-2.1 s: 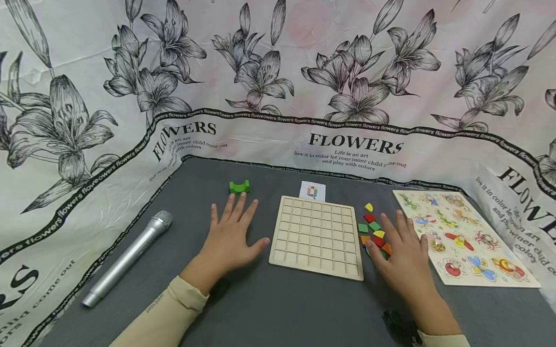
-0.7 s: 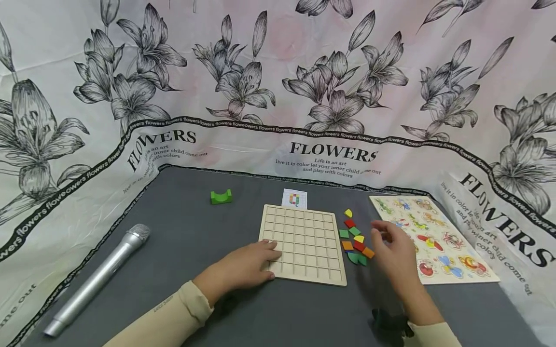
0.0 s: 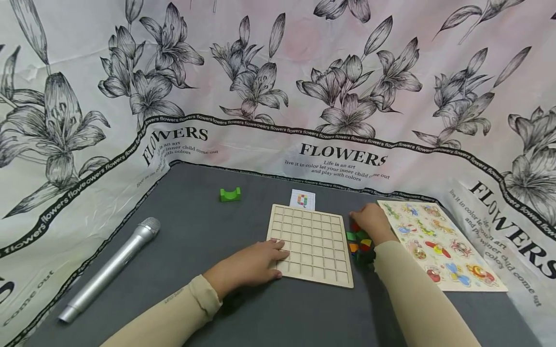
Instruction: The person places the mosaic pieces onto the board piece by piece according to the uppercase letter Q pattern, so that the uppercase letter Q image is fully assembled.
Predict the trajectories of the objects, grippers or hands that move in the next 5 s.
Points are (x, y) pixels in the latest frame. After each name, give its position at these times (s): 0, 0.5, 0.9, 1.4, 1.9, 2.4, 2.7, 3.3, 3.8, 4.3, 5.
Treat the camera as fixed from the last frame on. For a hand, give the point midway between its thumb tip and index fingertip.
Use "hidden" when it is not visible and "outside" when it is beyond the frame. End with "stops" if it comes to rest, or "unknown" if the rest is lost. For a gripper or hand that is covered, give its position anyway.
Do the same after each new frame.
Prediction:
yellow quarter-circle tile: (339, 208) (327, 204) (298, 219) stops
red square tile: (355, 227) (355, 227) (355, 227) (355, 227) (355, 227) (355, 226) (357, 224) (309, 219) stops
right hand: (358, 219) (332, 204) (303, 215) (301, 219) (360, 215) (360, 225) (360, 224) (315, 216) (313, 219) (344, 214) (370, 242)

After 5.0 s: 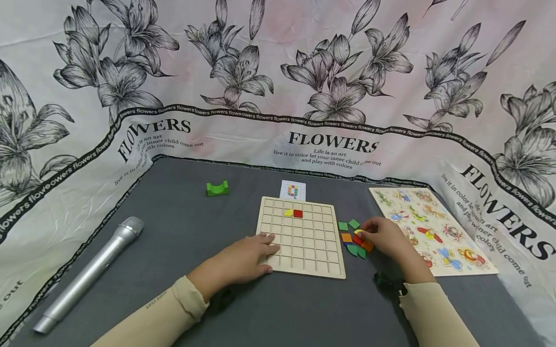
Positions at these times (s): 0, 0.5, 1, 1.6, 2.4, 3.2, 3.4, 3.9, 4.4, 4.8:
yellow quarter-circle tile: (359, 232) (356, 222) (309, 215) stops
green square tile: (354, 225) (354, 225) (354, 225) (354, 225) (354, 225) (355, 223) (354, 218) (309, 221) stops
right hand: (362, 232) (355, 221) (313, 209) (309, 209) (355, 209) (358, 222) (356, 216) (315, 217) (314, 220) (323, 215)

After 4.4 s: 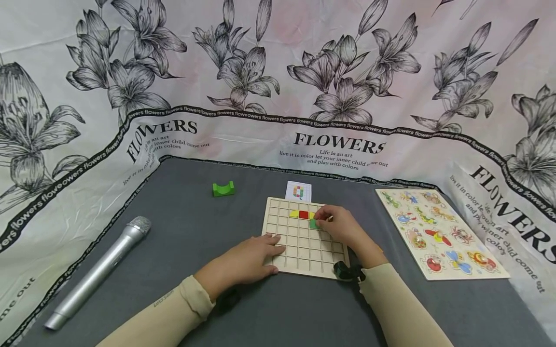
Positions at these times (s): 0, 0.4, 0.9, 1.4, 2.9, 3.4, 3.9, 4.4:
green square tile: hidden hidden (349, 227) (352, 224) (315, 233) stops
orange square tile: (376, 250) (376, 250) (376, 250) (376, 250) (376, 250) (376, 250) (374, 248) (375, 238)
right hand: (319, 221) (329, 216) (352, 225) (356, 222) (331, 222) (371, 231) (376, 246) (373, 234)

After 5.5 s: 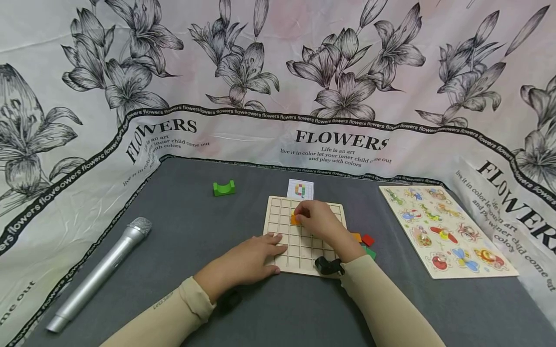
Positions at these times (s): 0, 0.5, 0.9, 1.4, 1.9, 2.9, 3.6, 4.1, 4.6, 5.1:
orange square tile: (356, 237) (356, 237) (356, 237) (355, 237) (348, 223) (295, 230) stops
green quarter-circle tile: (361, 250) (361, 250) (361, 250) (361, 250) (361, 250) (361, 250) (361, 250) (361, 250) (355, 239) (294, 237)
right hand: (299, 217) (301, 215) (343, 210) (359, 236) (353, 225) (301, 226) (362, 203) (366, 247) (359, 239) (302, 237)

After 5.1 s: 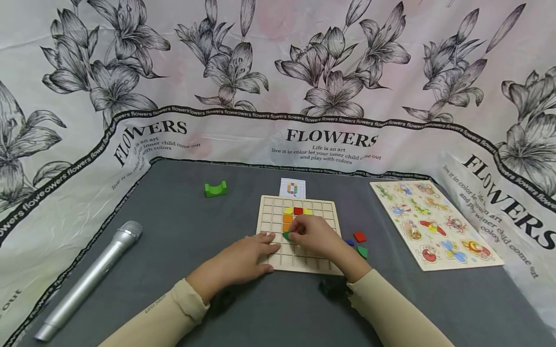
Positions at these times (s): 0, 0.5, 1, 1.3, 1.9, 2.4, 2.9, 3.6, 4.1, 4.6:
red square tile: (360, 237) (360, 237) (360, 237) (359, 236) (346, 223) (298, 233) (297, 238) stops
right hand: (294, 235) (295, 237) (345, 212) (361, 234) (348, 223) (304, 230) (302, 236) (297, 237) (299, 238) (349, 232)

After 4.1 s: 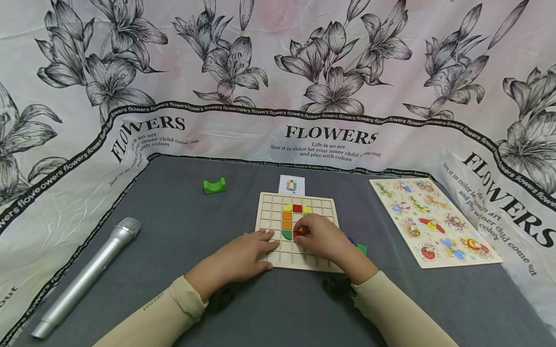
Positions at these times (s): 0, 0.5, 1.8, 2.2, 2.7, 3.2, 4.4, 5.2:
green quarter-circle tile: (361, 249) hidden (310, 235) stops
small blue tile: (351, 240) (351, 240) hidden hidden hidden (347, 239) (311, 239) (308, 247)
right hand: (299, 236) (349, 230) (318, 231) (313, 233) (316, 228) (351, 233) (319, 239) (314, 249)

